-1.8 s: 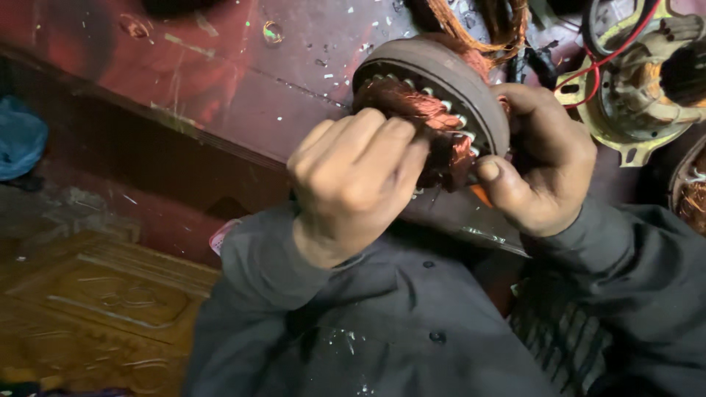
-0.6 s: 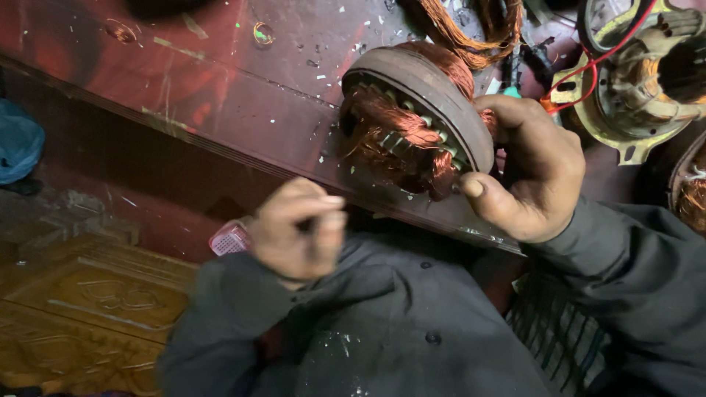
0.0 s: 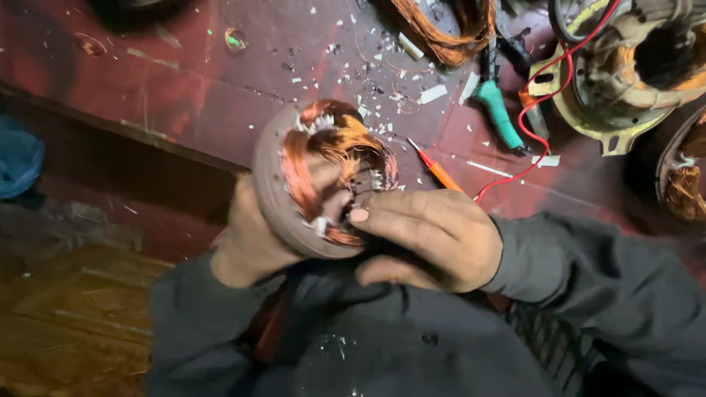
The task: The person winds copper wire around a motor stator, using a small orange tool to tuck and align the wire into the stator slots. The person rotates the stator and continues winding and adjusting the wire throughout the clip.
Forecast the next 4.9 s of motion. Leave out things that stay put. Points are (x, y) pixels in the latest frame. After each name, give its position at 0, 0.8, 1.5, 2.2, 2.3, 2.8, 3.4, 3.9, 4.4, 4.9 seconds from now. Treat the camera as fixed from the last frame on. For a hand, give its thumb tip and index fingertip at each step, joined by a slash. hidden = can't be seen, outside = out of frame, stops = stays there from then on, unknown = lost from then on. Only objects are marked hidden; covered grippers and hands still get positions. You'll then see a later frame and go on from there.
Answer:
motor stator with copper windings: (322, 179) (328, 172) (330, 174) (364, 177) (361, 170) (353, 174) (349, 177) (348, 172) (357, 182) (345, 174)
left hand: (344, 203)/(335, 166) (353, 191)/(344, 156) (347, 200)/(346, 164) (345, 185)/(360, 145) (345, 183)/(355, 153) (339, 188)/(343, 160) (334, 184)/(340, 156) (334, 182)/(342, 155) (339, 186)/(346, 156) (347, 197)/(336, 161)
right hand: (373, 281)/(369, 216) (412, 207)/(371, 184) (420, 192)/(392, 163) (396, 199)/(398, 151) (396, 198)/(396, 144) (446, 195)/(403, 179) (398, 208)/(387, 176) (386, 193)/(391, 156) (423, 178)/(434, 156) (437, 185)/(453, 162)

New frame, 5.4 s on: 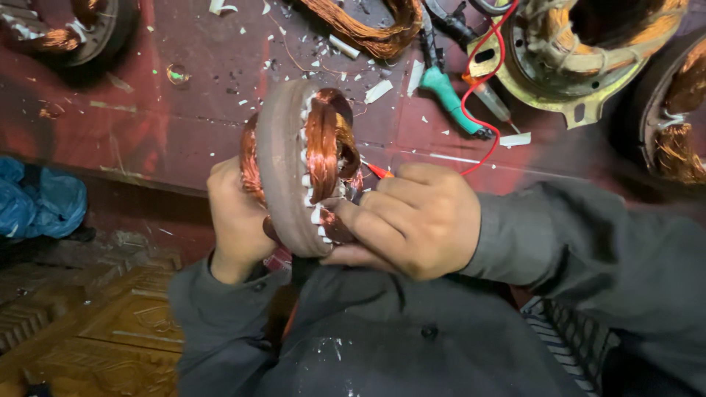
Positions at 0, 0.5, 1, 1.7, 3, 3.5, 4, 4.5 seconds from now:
motor stator with copper windings: (300, 168) (306, 191) (309, 198) (307, 198) (340, 113) (338, 123) (331, 111) (333, 106)
left hand: (312, 188)/(290, 167) (308, 195)/(288, 154) (314, 200)/(296, 168) (307, 193)/(286, 159) (321, 179)/(328, 159) (323, 172)/(329, 164) (340, 152)/(330, 132) (350, 156)/(329, 135)
right hand: (332, 252)/(337, 202) (371, 236)/(359, 223) (376, 252)/(362, 231) (368, 245)/(355, 230) (387, 169)/(384, 76) (380, 179)/(371, 97) (376, 163)/(374, 85) (367, 160)/(367, 78)

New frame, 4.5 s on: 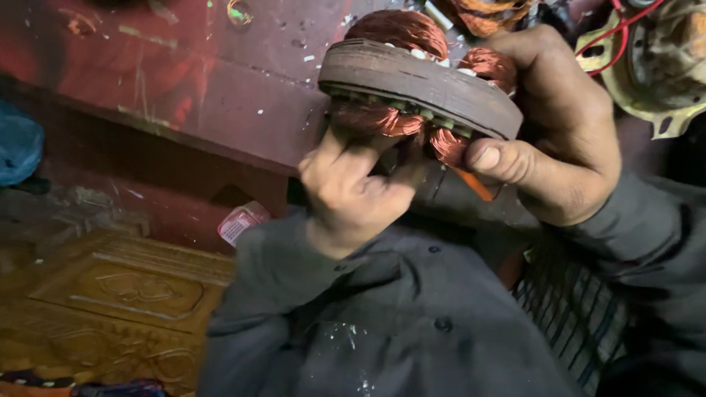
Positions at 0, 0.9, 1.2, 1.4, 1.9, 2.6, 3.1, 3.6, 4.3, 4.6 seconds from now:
motor stator with copper windings: (419, 90) (376, 154) (376, 177) (386, 172) (384, 172) (385, 153) (391, 151) (403, 141) stops
left hand: (407, 148)/(399, 121) (404, 179)/(393, 155) (394, 201)/(388, 176) (393, 196)/(398, 168) (402, 190)/(397, 154) (401, 161)/(404, 127) (427, 168)/(440, 141) (439, 162)/(445, 113) (439, 175)/(460, 105) (422, 148)/(443, 117)
right hand: (473, 158)/(473, 66) (399, 251)/(416, 182) (400, 244)/(418, 191) (416, 212)/(416, 195) (405, 214)/(415, 206) (551, 138)/(571, 86) (480, 172)/(456, 127) (467, 150)/(474, 110) (474, 164)/(472, 115) (456, 157)/(464, 114)

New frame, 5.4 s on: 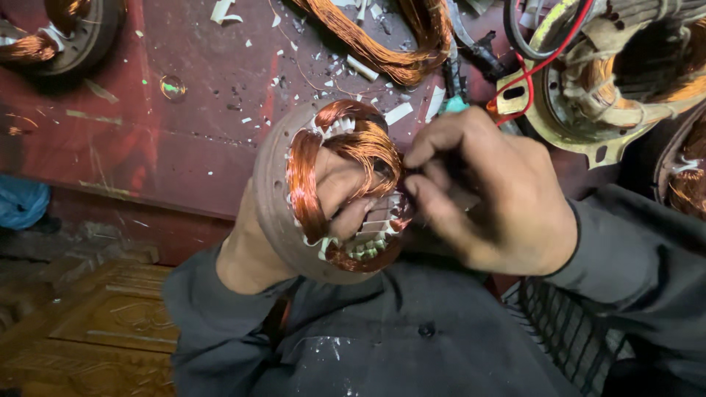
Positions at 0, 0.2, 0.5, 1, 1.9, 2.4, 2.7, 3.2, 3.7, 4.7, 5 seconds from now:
motor stator with copper windings: (332, 191) (337, 188) (334, 188) (328, 182) (326, 192) (323, 185) (331, 201) (325, 206) (328, 200) (322, 184) (332, 195)
left hand: (371, 200)/(366, 175) (376, 198)/(372, 173) (362, 194)/(357, 173) (387, 203)/(396, 193) (385, 205)/(369, 173) (361, 190)/(356, 160) (359, 199)/(370, 179) (362, 209)/(365, 180) (347, 225)/(338, 183) (360, 185)/(349, 170) (356, 199)/(335, 167)
right hand: (418, 182)/(422, 152) (415, 175)/(413, 148) (416, 181)/(414, 155) (410, 182)/(415, 151) (402, 188)/(418, 156) (394, 192)/(409, 158) (404, 192)/(411, 160) (397, 207)/(400, 149) (399, 193)/(394, 147) (395, 182)/(404, 160) (402, 183)/(400, 151)

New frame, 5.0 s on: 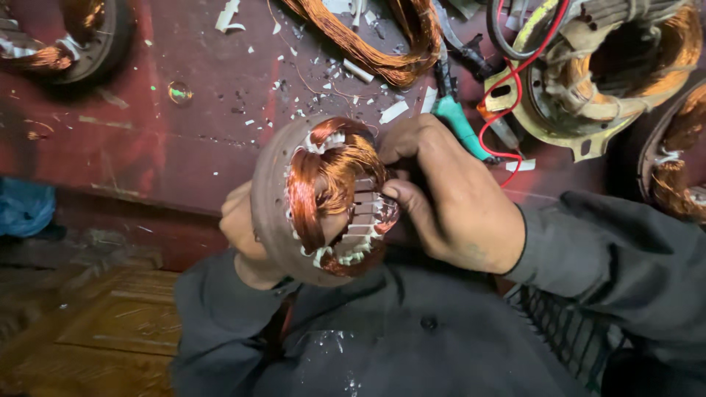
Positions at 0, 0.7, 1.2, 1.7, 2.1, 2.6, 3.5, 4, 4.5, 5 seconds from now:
motor stator with copper windings: (324, 200) (308, 191) (311, 204) (311, 194) (310, 193) (308, 190) (311, 190) (305, 189) (312, 192) (312, 191)
left hand: (347, 204)/(327, 173) (348, 202)/(329, 188) (346, 213)/(330, 180) (364, 198)/(348, 164) (343, 199)/(328, 162) (321, 207)/(314, 176) (320, 203)/(310, 192) (311, 217)/(308, 186) (318, 214)/(304, 181) (310, 222)/(314, 186)
right hand: (392, 187)/(388, 157) (369, 185)/(377, 167) (379, 187)/(371, 160) (376, 185)/(373, 168) (377, 184)/(368, 156) (374, 181)/(369, 154) (375, 183)/(368, 152) (369, 189)/(367, 153) (378, 187)/(372, 151) (432, 254)/(441, 243)

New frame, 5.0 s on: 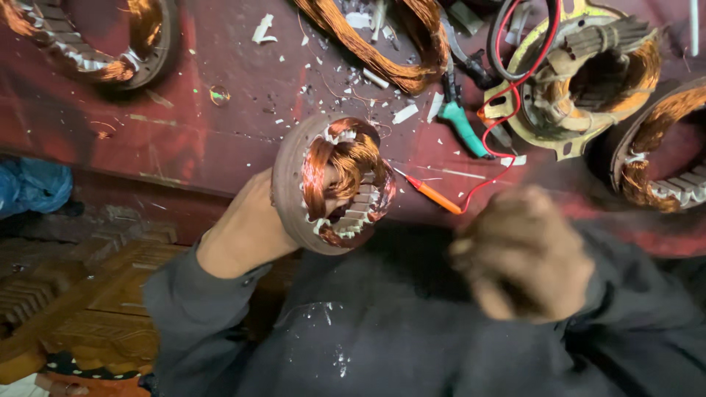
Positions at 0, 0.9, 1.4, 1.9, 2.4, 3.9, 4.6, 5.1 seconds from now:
motor stator with copper windings: (333, 183) (341, 194) (369, 186) (348, 196) (348, 197) (346, 194) (339, 200) (338, 202)
left hand: (330, 211)/(335, 179) (336, 203)/(330, 184) (332, 210)/(323, 195) (336, 206)/(327, 177) (305, 219)/(320, 203) (323, 226)/(331, 202) (317, 232)/(323, 197) (351, 238)/(372, 187)
right hand: (444, 240)/(455, 230) (377, 250)/(359, 211) (374, 248)/(386, 221) (380, 251)/(390, 230) (396, 246)/(390, 227) (386, 231)/(391, 227) (375, 220)/(383, 223) (381, 236)/(366, 215)

